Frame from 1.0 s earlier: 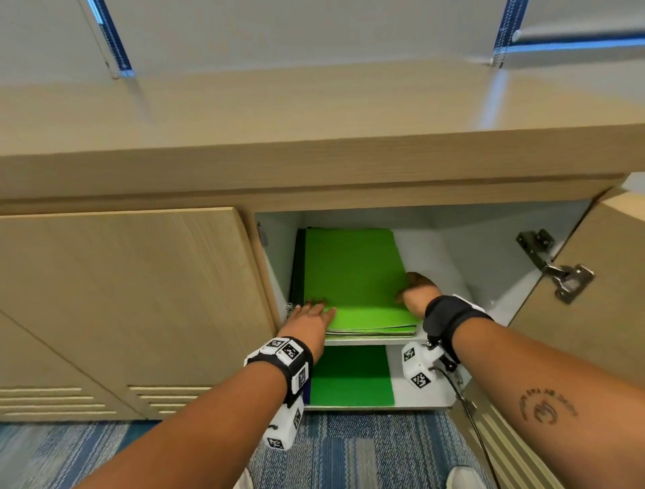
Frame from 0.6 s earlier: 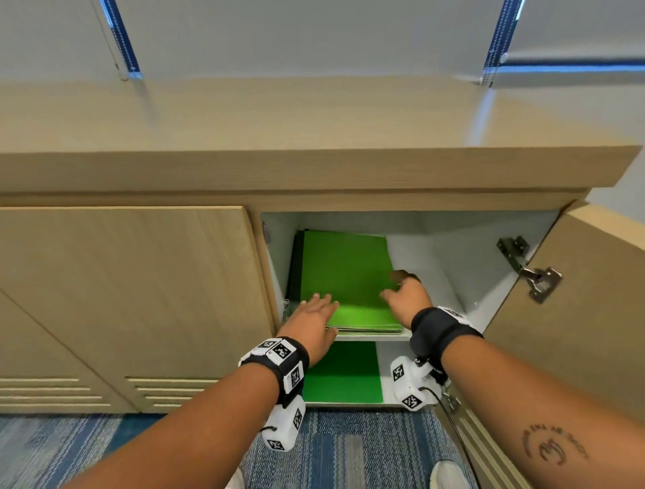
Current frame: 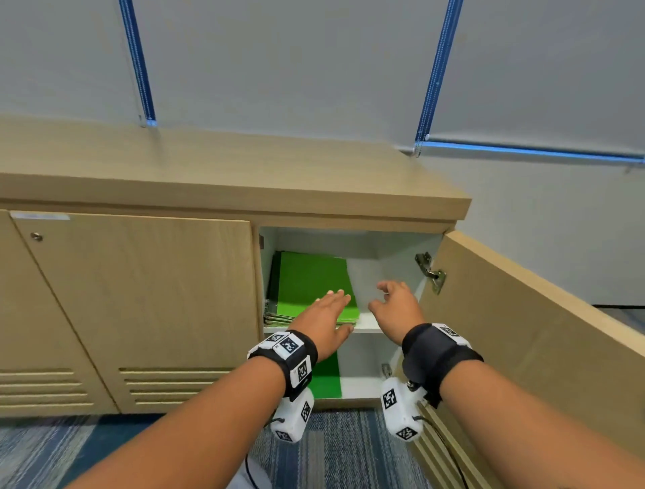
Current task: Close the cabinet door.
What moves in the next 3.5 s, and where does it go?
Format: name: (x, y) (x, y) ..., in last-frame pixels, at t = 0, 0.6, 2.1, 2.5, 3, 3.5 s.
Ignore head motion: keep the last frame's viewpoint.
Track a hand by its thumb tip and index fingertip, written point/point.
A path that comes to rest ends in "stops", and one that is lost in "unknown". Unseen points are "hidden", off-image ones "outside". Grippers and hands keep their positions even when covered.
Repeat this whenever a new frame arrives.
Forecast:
wooden cabinet door: (524, 363) (516, 434) (342, 331) (341, 316) (332, 306) (333, 298)
left hand: (352, 322)/(350, 289) (465, 328)/(452, 283) (282, 261)/(285, 245) (274, 234)/(281, 224) (272, 228)/(272, 231) (296, 227)/(303, 164)
right hand: (373, 302)/(378, 286) (484, 316)/(498, 285) (326, 253)/(321, 245) (321, 228)/(316, 227) (315, 216)/(313, 224) (309, 222)/(305, 180)

